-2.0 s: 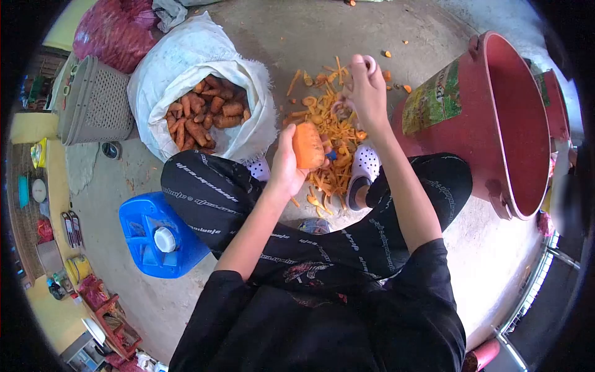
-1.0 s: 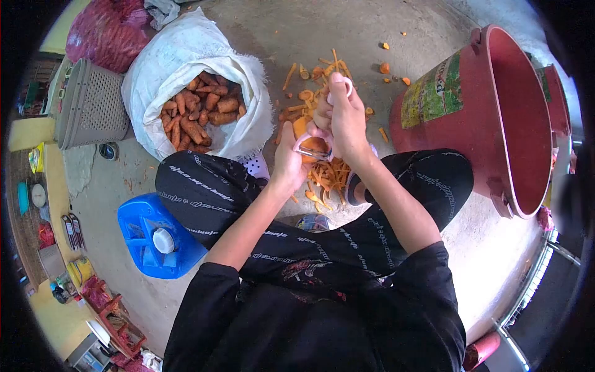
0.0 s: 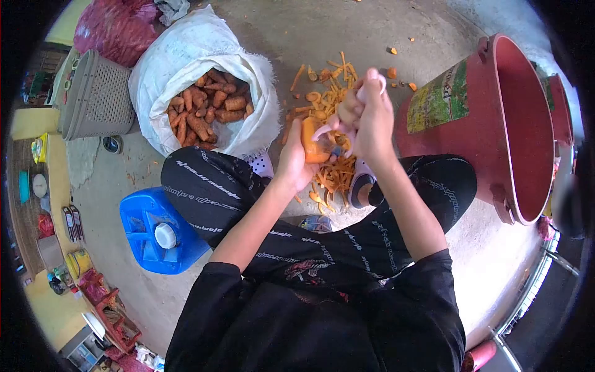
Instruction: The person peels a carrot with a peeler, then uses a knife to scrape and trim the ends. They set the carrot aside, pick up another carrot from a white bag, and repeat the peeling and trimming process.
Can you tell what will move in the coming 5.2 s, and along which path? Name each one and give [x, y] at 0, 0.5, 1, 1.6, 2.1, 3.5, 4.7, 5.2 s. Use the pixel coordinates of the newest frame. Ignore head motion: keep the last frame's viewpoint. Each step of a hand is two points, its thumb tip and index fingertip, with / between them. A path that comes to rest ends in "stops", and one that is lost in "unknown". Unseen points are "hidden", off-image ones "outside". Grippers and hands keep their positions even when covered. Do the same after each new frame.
thick orange carrot: [314, 140] [315, 139] [326, 155] [319, 142] [312, 139] [317, 140] [320, 141] [313, 139]
pink Y-shaped peeler: [348, 119] [339, 122] [344, 107] [356, 96] [335, 127] [346, 80] [337, 79] [338, 129]
left hand: [297, 120]/[321, 122] [294, 121]/[320, 119] [310, 131]/[332, 140] [304, 121]/[326, 126] [297, 120]/[320, 126] [299, 118]/[327, 124] [305, 120]/[327, 128] [296, 122]/[321, 124]
right hand: [375, 70]/[358, 88] [361, 76]/[349, 95] [356, 67]/[349, 82] [376, 57]/[357, 67] [360, 76]/[341, 94] [336, 70]/[344, 74] [325, 77]/[336, 73] [368, 78]/[344, 101]

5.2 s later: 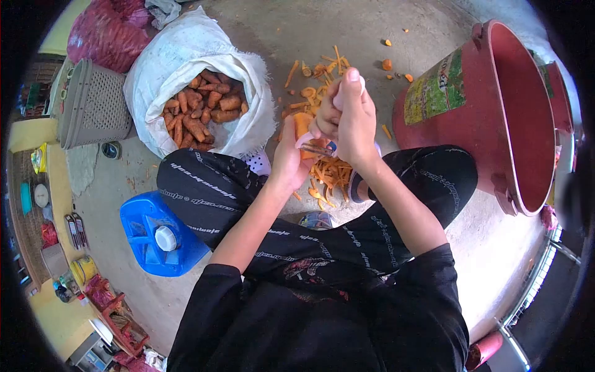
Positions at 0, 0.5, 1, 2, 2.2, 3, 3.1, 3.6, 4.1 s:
thick orange carrot: [306, 135] [309, 138] [315, 148] [303, 133] [304, 134] [322, 149] [315, 146] [299, 131] [302, 132]
pink Y-shaped peeler: [328, 124] [328, 120] [327, 105] [324, 124] [322, 125] [335, 95] [343, 73] [329, 110] [325, 117]
left hand: [288, 118]/[313, 119] [287, 121]/[317, 124] [293, 124]/[316, 125] [280, 121]/[306, 128] [282, 122]/[307, 131] [303, 124]/[332, 133] [301, 124]/[323, 132] [281, 117]/[307, 114] [281, 118]/[309, 115]
right hand: [356, 70]/[333, 94] [342, 69]/[328, 92] [335, 59]/[327, 78] [337, 76]/[323, 95] [334, 75]/[321, 95] [332, 63]/[331, 77] [326, 67]/[335, 76] [356, 58]/[338, 78] [341, 70]/[327, 90]

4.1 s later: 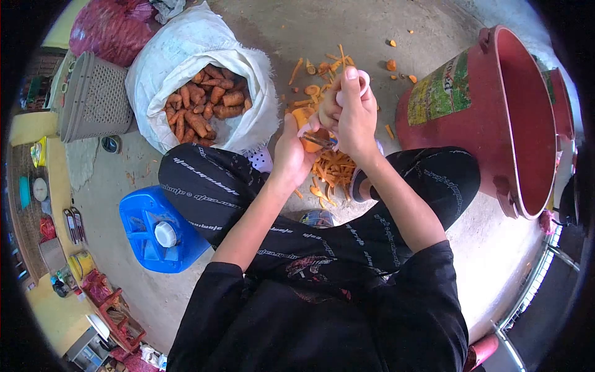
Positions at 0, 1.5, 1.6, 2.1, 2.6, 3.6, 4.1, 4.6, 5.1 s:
thick orange carrot: [308, 129] [322, 138] [318, 135] [306, 129] [314, 139] [306, 128] [310, 134] [323, 146] [311, 137]
pink Y-shaped peeler: [335, 114] [358, 61] [365, 59] [331, 122] [333, 111] [334, 118] [332, 115] [337, 97] [356, 80]
left hand: [287, 114]/[316, 112] [300, 120]/[327, 126] [299, 115]/[325, 121] [289, 114]/[308, 130] [296, 119]/[320, 117] [286, 113]/[308, 126] [291, 117]/[314, 122] [304, 124]/[321, 119] [293, 116]/[317, 122]
right hand: [352, 68]/[337, 88] [347, 50]/[352, 59] [353, 48]/[358, 56] [351, 76]/[336, 95] [342, 61]/[335, 80] [356, 70]/[339, 90] [340, 66]/[332, 86] [345, 55]/[341, 70] [367, 45]/[357, 55]

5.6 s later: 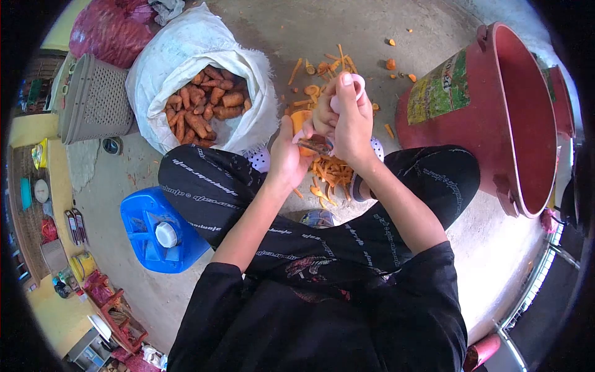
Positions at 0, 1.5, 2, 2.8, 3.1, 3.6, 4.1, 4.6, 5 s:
thick orange carrot: [304, 131] [318, 137] [309, 133] [319, 145] [322, 143] [306, 130] [313, 136] [324, 142] [317, 135]
pink Y-shaped peeler: [328, 121] [357, 71] [329, 119] [337, 99] [354, 86] [317, 105] [329, 117] [334, 81] [363, 61]
small blue-handled knife: hidden [335, 143] [332, 144] [307, 131] [298, 126] [332, 146] stops
left hand: [283, 117]/[310, 116] [303, 117]/[320, 118] [292, 113]/[306, 129] [302, 121]/[323, 126] [306, 122]/[331, 126] [287, 113]/[310, 112] [294, 116]/[319, 121] [303, 118]/[335, 124] [300, 114]/[319, 120]
right hand: [346, 74]/[329, 92] [364, 40]/[357, 52] [344, 68]/[330, 89] [344, 55]/[339, 71] [360, 48]/[352, 59] [302, 128]/[321, 100] [355, 59]/[333, 83] [323, 75]/[333, 81] [350, 48]/[353, 55]

